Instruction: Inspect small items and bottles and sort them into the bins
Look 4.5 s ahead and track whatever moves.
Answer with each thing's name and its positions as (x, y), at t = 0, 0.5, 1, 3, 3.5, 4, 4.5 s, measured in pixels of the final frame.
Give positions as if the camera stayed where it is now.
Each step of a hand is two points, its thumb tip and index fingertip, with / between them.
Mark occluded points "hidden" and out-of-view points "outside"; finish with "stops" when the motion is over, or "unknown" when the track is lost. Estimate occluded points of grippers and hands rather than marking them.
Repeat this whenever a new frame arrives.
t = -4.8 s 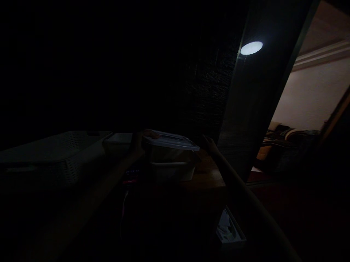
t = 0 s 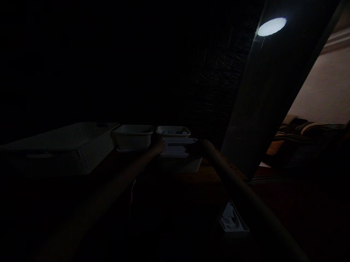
white plastic bin: (180, 161) (185, 160) (211, 157) (208, 140) stops
white bin lid with handle: (179, 147) (184, 148) (210, 145) (208, 131) stops
white plastic bin with small items: (173, 134) (173, 134) (173, 134) (175, 135) (173, 137) (175, 144) (178, 151)
right hand: (198, 146)/(197, 146) (205, 148)/(204, 147) (215, 151)/(212, 144) (180, 138)/(178, 132) (184, 138)/(180, 137) (189, 146)/(184, 144) unknown

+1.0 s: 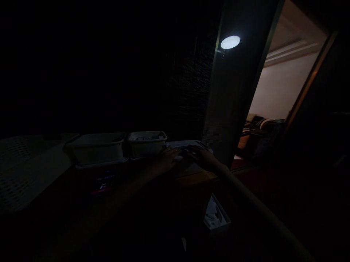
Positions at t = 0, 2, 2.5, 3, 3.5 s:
white plastic bin: (187, 160) (185, 143) stops
white bin lid with handle: (185, 148) (184, 134) stops
white plastic bin with small items: (148, 144) (149, 141) (147, 144) (147, 151) (150, 159)
left hand: (179, 161)/(182, 151) (138, 144)/(140, 143) (139, 146)/(140, 145) (140, 154)/(141, 154) (143, 168)/(145, 157)
right hand: (190, 154)/(187, 147) (156, 143)/(154, 138) (161, 144)/(157, 142) (165, 151)/(160, 149) unknown

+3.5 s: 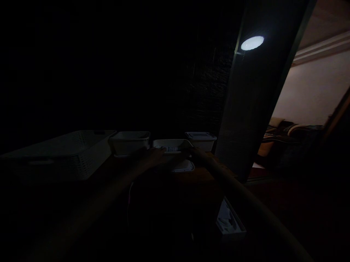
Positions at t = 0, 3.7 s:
white bin lid with handle: (179, 166) (172, 135)
left hand: (165, 160)/(167, 152) (155, 135)/(159, 129)

